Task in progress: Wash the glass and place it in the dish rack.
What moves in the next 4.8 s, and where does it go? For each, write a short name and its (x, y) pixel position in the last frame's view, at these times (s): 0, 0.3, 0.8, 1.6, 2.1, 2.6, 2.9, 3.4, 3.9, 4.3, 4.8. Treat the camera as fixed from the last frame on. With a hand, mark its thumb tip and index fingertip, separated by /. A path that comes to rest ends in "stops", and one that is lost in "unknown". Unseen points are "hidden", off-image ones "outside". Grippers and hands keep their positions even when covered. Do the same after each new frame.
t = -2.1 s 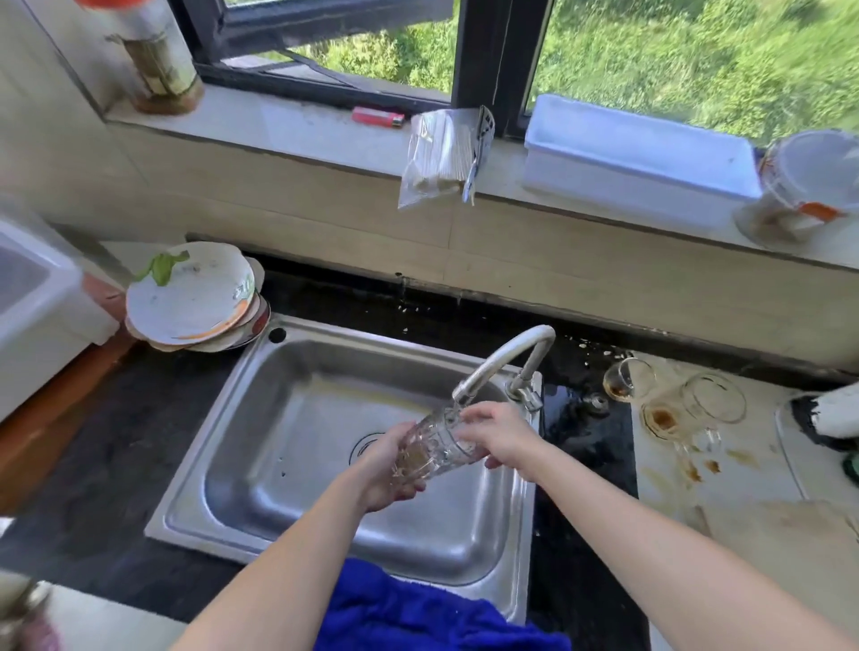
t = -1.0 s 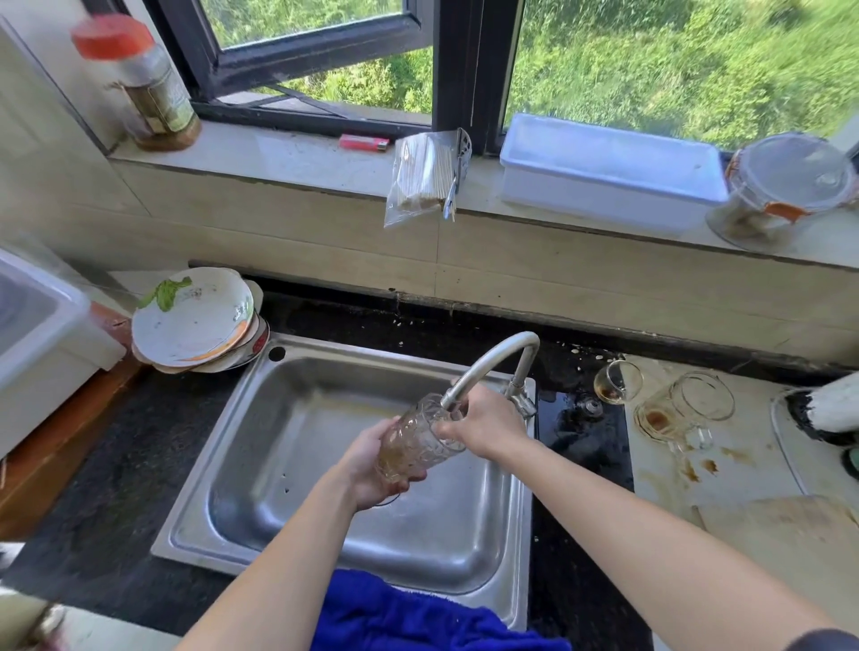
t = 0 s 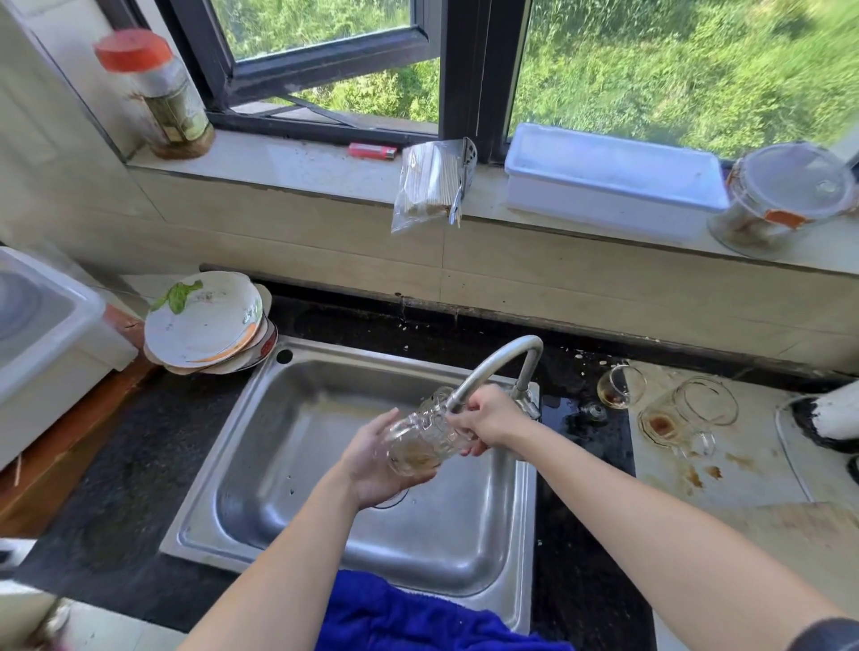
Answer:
clear glass mug with handle: (424, 439) (420, 436) (429, 439) (433, 438) (421, 421) (435, 415) (426, 408) (435, 406) (422, 426) (420, 423) (424, 417)
left hand: (407, 411)/(433, 426) (411, 413)/(433, 428) (412, 417)/(430, 448) (415, 401)/(416, 419) (396, 398)/(400, 393) (412, 383)/(424, 400) (419, 375)/(420, 384) (431, 369)/(435, 367) (424, 388)/(425, 401) (417, 394)/(423, 414) (396, 383)/(416, 393)
right hand: (447, 418)/(458, 429) (450, 438)/(451, 444) (454, 426)/(476, 422) (449, 436)/(447, 435) (450, 419)/(453, 426) (471, 417)/(465, 409) (461, 451)/(431, 420) (450, 445)/(446, 428) (460, 481)/(430, 435) (440, 456)/(432, 441) (430, 449)/(422, 441)

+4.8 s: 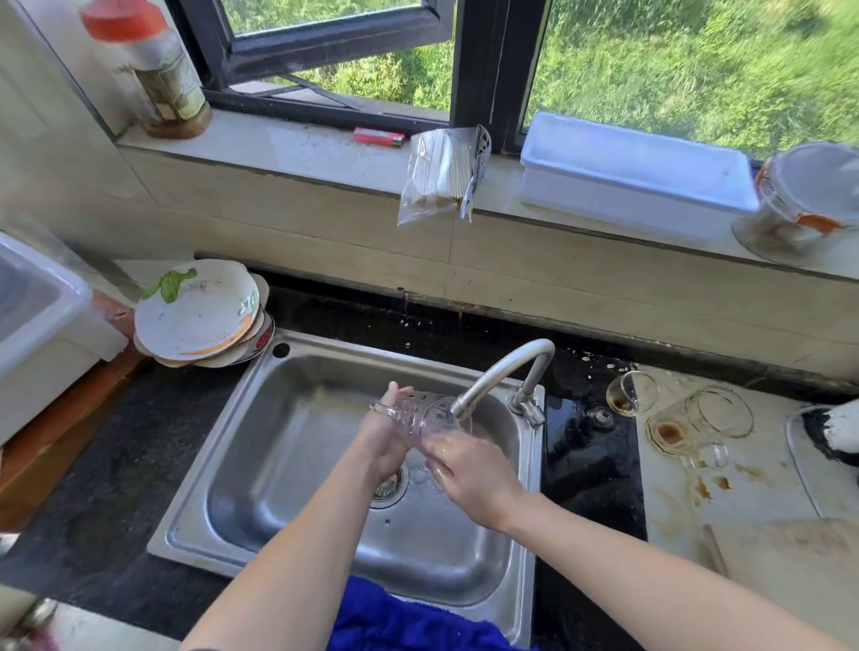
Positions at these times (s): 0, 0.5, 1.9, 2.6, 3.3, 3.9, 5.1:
clear glass mug with handle: (427, 420) (431, 416) (412, 433) (460, 467) (468, 446) (439, 419) (483, 431)
left hand: (398, 383)/(419, 394) (405, 387)/(421, 394) (401, 401)/(404, 415) (441, 421)/(443, 432) (437, 427)/(439, 450) (413, 406)/(421, 434) (467, 421)/(478, 433)
right hand: (432, 455)/(424, 446) (438, 446)/(419, 426) (448, 478)/(417, 457) (465, 419)/(470, 440) (464, 414)/(484, 399) (436, 399)/(441, 403) (467, 435)/(501, 377)

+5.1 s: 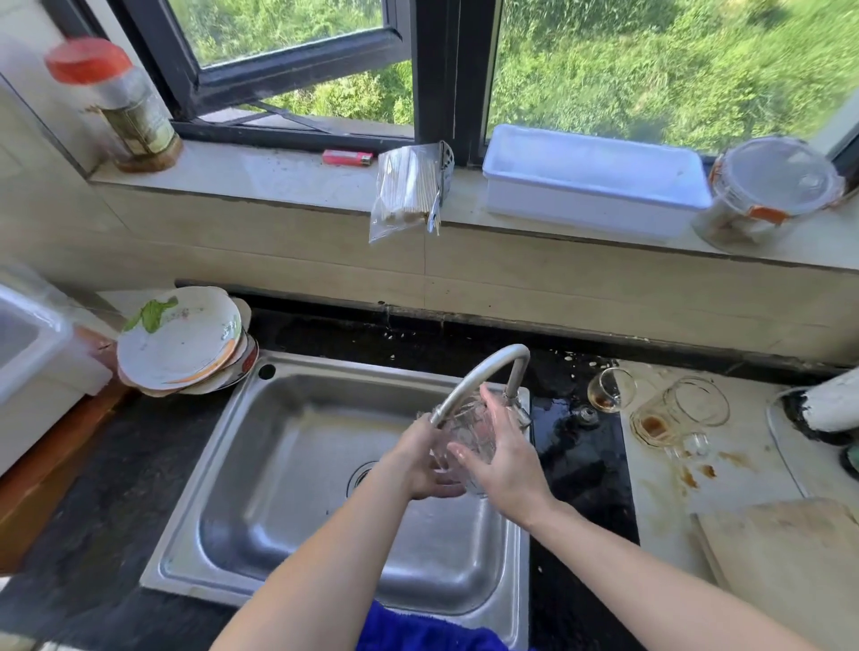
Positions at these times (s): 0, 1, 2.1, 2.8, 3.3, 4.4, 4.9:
clear glass mug with handle: (466, 438) (428, 434) (481, 441) (417, 463) (399, 449) (421, 472) outside
left hand: (451, 429)/(463, 440) (388, 456)/(390, 435) (457, 422)/(460, 437) (389, 458)/(395, 457) (388, 423)/(397, 437) (383, 444)/(392, 456) (574, 570)/(556, 596)
right hand: (448, 443)/(479, 383) (445, 442)/(438, 406) (479, 405)/(491, 405) (409, 445)/(433, 433) (404, 425)/(439, 395) (403, 464)/(442, 447) outside

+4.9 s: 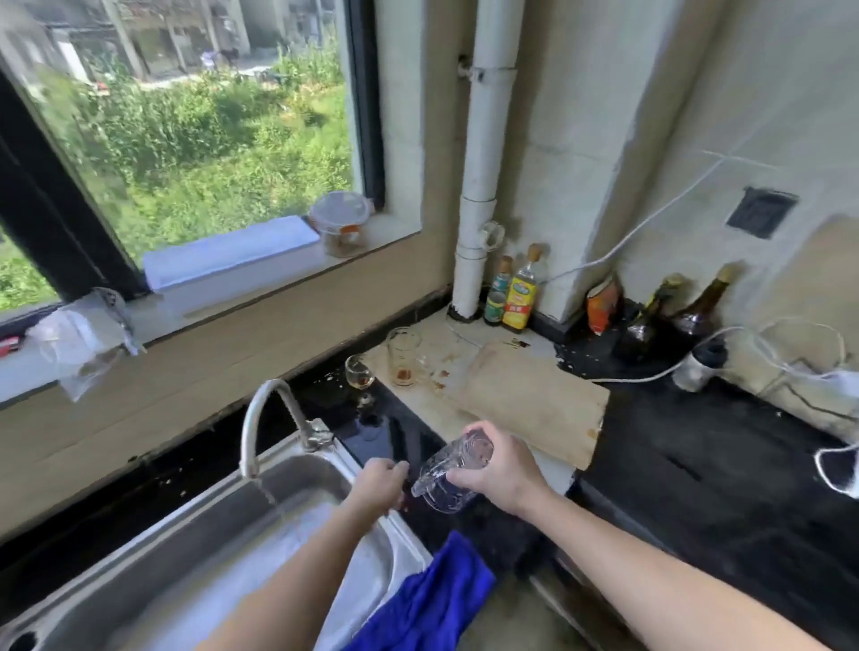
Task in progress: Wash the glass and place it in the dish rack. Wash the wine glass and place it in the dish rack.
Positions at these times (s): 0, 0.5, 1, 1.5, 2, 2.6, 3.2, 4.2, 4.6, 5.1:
clear glass mug with handle: (454, 472) outside outside outside outside outside hidden hidden hidden hidden
small stemmed wine glass: (360, 377) (360, 377) (360, 377) (360, 377) (360, 377) (360, 377) (360, 377) (360, 377) (360, 373) (350, 396)
left hand: (403, 468)/(405, 489) (856, 530)/outside outside outside outside outside outside (425, 461)/(414, 460) (373, 497)/(367, 501) (301, 532)/(301, 539)
right hand: (446, 476)/(461, 439) outside outside outside outside outside outside (458, 402)/(454, 396) (363, 383)/(355, 346) (338, 408)/(338, 382)

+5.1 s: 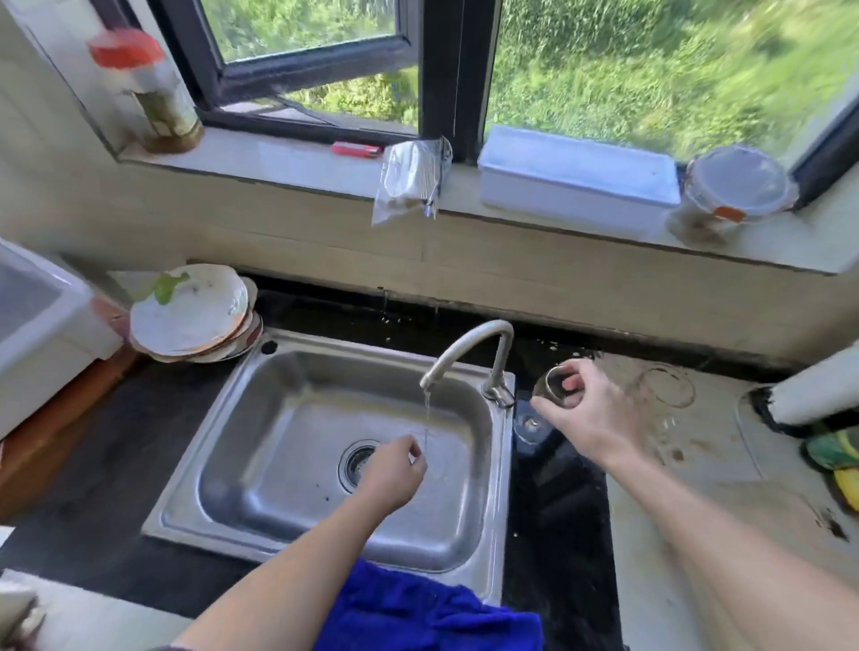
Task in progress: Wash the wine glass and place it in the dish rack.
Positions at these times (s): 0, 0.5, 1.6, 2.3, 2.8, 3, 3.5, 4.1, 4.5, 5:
small stemmed wine glass: (553, 395) (398, 428) (404, 411) (404, 411) (403, 408) (399, 410) (386, 383) (410, 393) (411, 385) (399, 388)
left hand: (420, 458)/(416, 461) (385, 441)/(390, 441) (387, 428)/(390, 435) (382, 424)/(388, 431) (380, 424)/(383, 433) (377, 423)/(379, 431) (372, 364)/(363, 359) (398, 397)/(404, 396) (390, 377)/(395, 379) (382, 381)/(387, 388)
right hand: (532, 400)/(554, 374) (391, 410)/(416, 406) (395, 412)/(411, 391) (394, 410)/(411, 391) (391, 421)/(402, 386) (389, 411)/(407, 387) (403, 388)/(401, 399) (437, 424)/(431, 406) (420, 410)/(416, 402) (418, 417)/(407, 401)

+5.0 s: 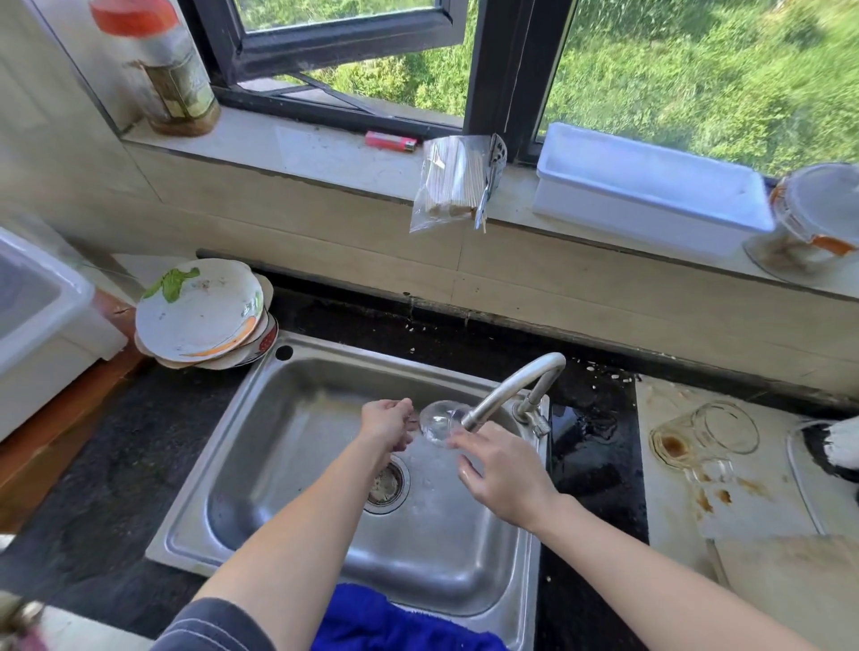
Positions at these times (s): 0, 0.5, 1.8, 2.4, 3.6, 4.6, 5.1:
small stemmed wine glass: (436, 423) (432, 433) (430, 453) (443, 456) (444, 435) (429, 444) (436, 428)
left hand: (410, 403)/(415, 412) (413, 418)/(411, 428) (397, 464)/(404, 475) (411, 465)/(414, 487) (404, 442)/(405, 454) (391, 412)/(383, 422) (402, 429)/(384, 428)
right hand: (456, 456)/(442, 435) (465, 462)/(451, 457) (457, 447)/(463, 449) (458, 441)/(486, 458) (451, 421)/(466, 417) (430, 420)/(432, 445) (474, 399)/(451, 407)

